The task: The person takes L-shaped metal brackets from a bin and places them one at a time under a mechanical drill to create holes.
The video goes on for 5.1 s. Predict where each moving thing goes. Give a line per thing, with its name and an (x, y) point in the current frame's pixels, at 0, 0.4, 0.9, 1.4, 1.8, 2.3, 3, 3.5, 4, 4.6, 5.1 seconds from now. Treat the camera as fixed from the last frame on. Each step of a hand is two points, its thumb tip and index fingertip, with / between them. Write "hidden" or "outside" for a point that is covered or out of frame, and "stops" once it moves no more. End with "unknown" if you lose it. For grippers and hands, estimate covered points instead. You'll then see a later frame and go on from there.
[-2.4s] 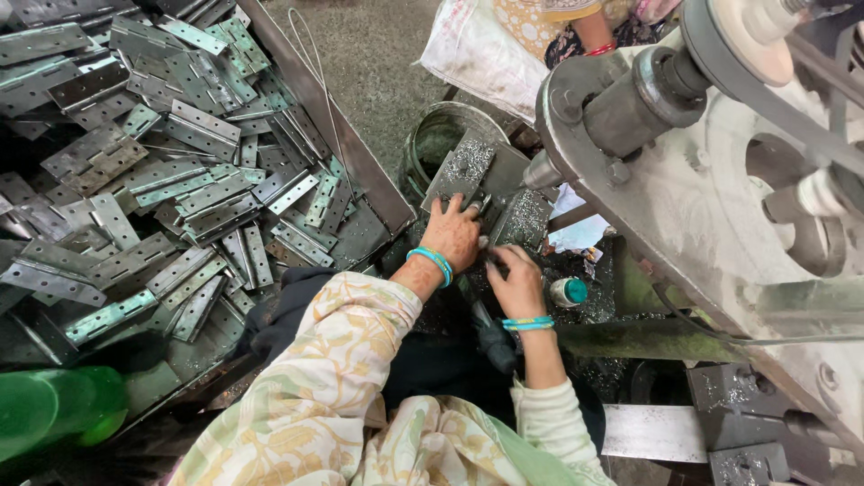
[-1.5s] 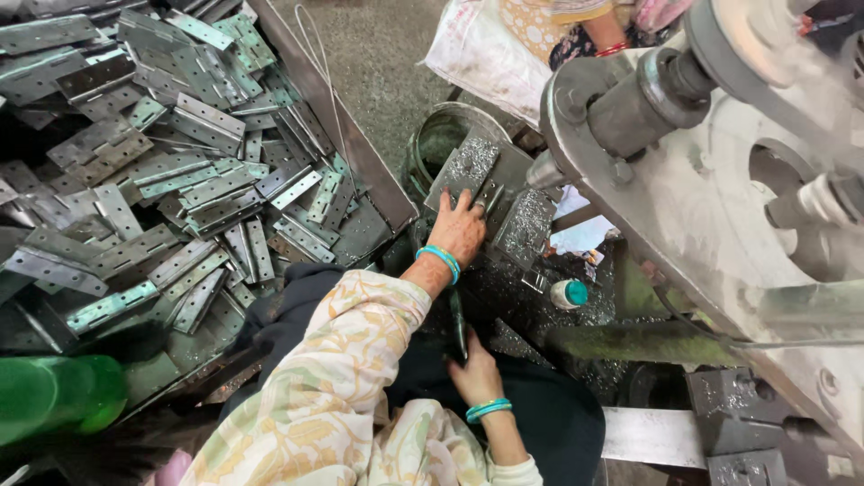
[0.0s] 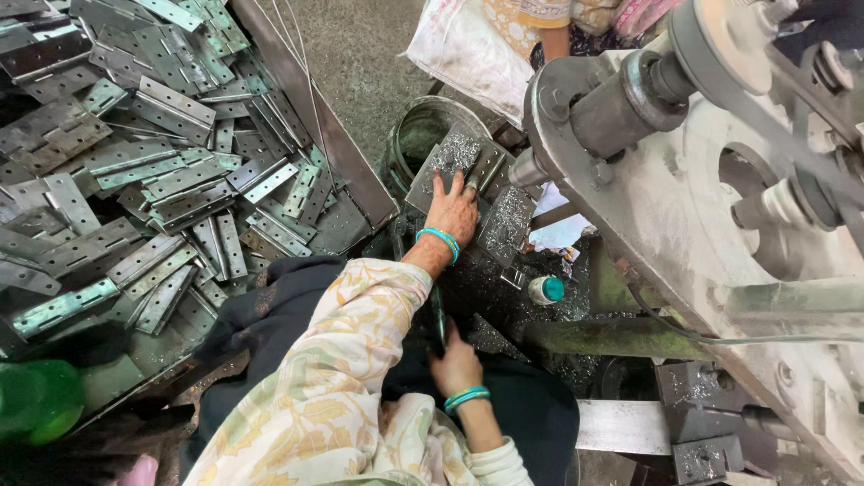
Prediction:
steel hinge bracket with holes: (489, 173) (492, 167) (492, 174) (492, 174) (492, 174) (492, 174) (492, 174) (491, 168) (495, 163) (503, 152) (503, 147)
steel hinge bracket with holes: (279, 234) (279, 234) (279, 234) (279, 234) (285, 226) (330, 171) (484, 218) (475, 211) (475, 197) (478, 190) (479, 184)
bent metal lever with black grip: (439, 321) (444, 322) (445, 296) (446, 299) (452, 297) (456, 297) (456, 306) (456, 304) (452, 304) (451, 308) (437, 316)
left hand: (472, 213)/(469, 199) (471, 211)/(473, 197) (278, 223)/(280, 208) (276, 253)/(292, 240) (284, 239)/(301, 225) (315, 172)/(319, 150) (464, 254)/(457, 229) (470, 247)/(462, 224) (460, 230)/(457, 215) (463, 223)/(462, 213) (462, 218)/(460, 211)
right hand: (430, 353)/(448, 317) (434, 351)/(453, 315) (456, 323)/(465, 303) (454, 323)/(463, 304) (455, 324)/(464, 305) (453, 324)/(462, 304) (448, 326)/(461, 308) (445, 328)/(460, 303) (441, 334)/(463, 300) (443, 340)/(463, 308) (428, 353)/(448, 318)

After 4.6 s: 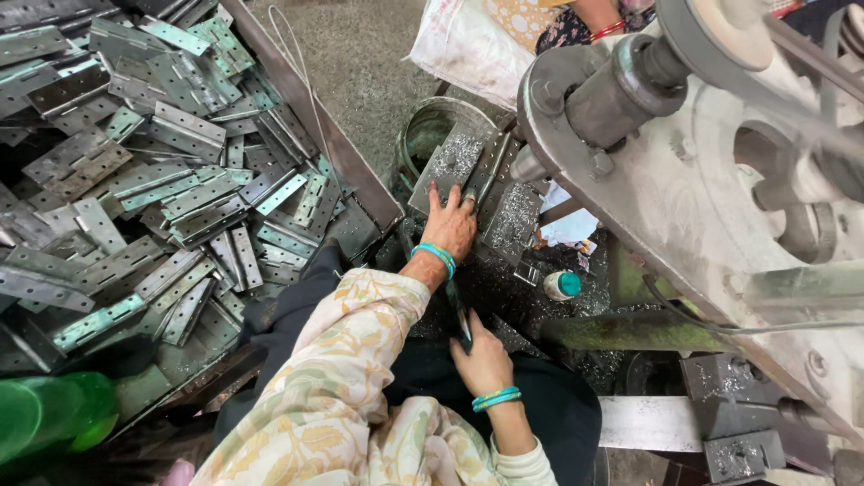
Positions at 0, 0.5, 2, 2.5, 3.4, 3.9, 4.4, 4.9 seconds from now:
steel hinge bracket with holes: (479, 193) (481, 187) (487, 175) (490, 173) (470, 221) stops
bent metal lever with black grip: (459, 313) (446, 322) (455, 320) (443, 326) (476, 271) stops
left hand: (467, 227)/(467, 217) (466, 222)/(464, 214) (473, 215)/(469, 207) (473, 212)/(468, 207) (433, 260)/(436, 252) (435, 267)/(440, 248) (433, 269)/(437, 247) (423, 264)/(426, 245)
right hand: (454, 346)/(472, 312) (440, 359)/(459, 323) (451, 349)/(467, 316) (433, 363)/(455, 326) (570, 369)/(582, 369) stops

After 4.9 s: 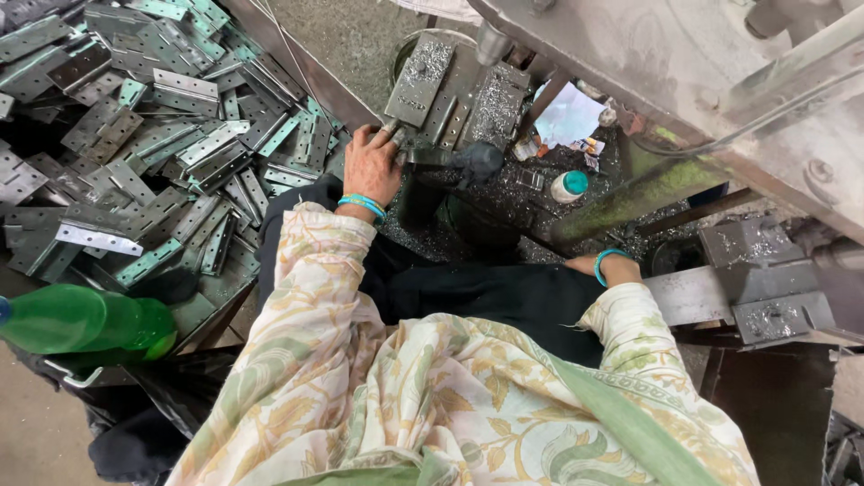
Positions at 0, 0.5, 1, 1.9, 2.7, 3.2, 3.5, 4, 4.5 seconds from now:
steel hinge bracket with holes: (448, 120) (448, 120) (448, 120) (448, 120) (461, 115) (469, 112) (478, 87) (445, 99) (441, 93)
left hand: (400, 159)/(400, 139) (407, 158)/(403, 146) (403, 160)/(398, 147) (423, 156)/(422, 144) (432, 122)/(435, 115) (444, 96)/(439, 97) (436, 86)/(428, 63) (432, 122)/(432, 118) (435, 116)/(433, 112)
right hand: (570, 262)/(587, 261) (566, 264)/(581, 266) (559, 258)/(573, 258) (573, 236)/(583, 232) (540, 241)/(544, 237) (502, 134)/(510, 117) (494, 110)/(504, 93) (462, 122)/(456, 107) (473, 136)/(468, 130)

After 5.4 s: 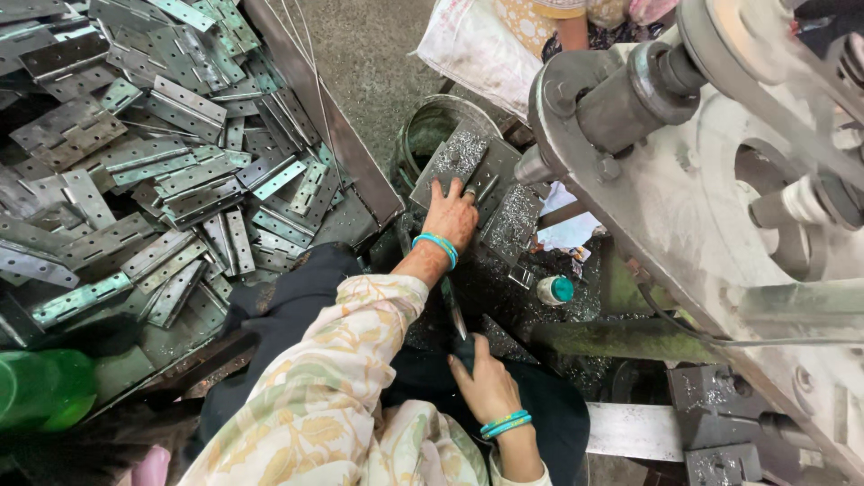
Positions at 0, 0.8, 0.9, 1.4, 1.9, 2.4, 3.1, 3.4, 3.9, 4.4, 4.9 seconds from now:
steel hinge bracket with holes: (482, 196) (486, 183) (485, 182) (493, 173) stops
steel hinge bracket with holes: hidden hidden hidden hidden hidden (212, 194) (212, 194) (216, 187) (307, 166) (479, 209) (477, 214)
bent metal lever with black grip: (456, 319) (435, 334) (433, 338) (450, 327) (452, 323) (452, 302) (453, 297) (454, 297) (456, 301) (460, 308) (458, 310)
left hand: (468, 220)/(466, 216) (472, 209)/(470, 205) (471, 211)/(469, 204) (476, 211)/(473, 203) (474, 209)/(474, 195) (241, 220)/(237, 202) (237, 219)/(239, 208) (232, 209)/(236, 198) (292, 182)/(303, 157) (466, 222)/(473, 204) (470, 230)/(468, 222)
right hand: (455, 366)/(474, 347) (427, 378)/(451, 350) (420, 379)/(445, 351) (440, 369)/(462, 346) (445, 376)/(464, 348) (460, 355)/(481, 331) (457, 351)/(474, 328) (457, 354)/(475, 331) (456, 355)/(474, 330) (457, 357)/(477, 328) (455, 359)/(476, 336)

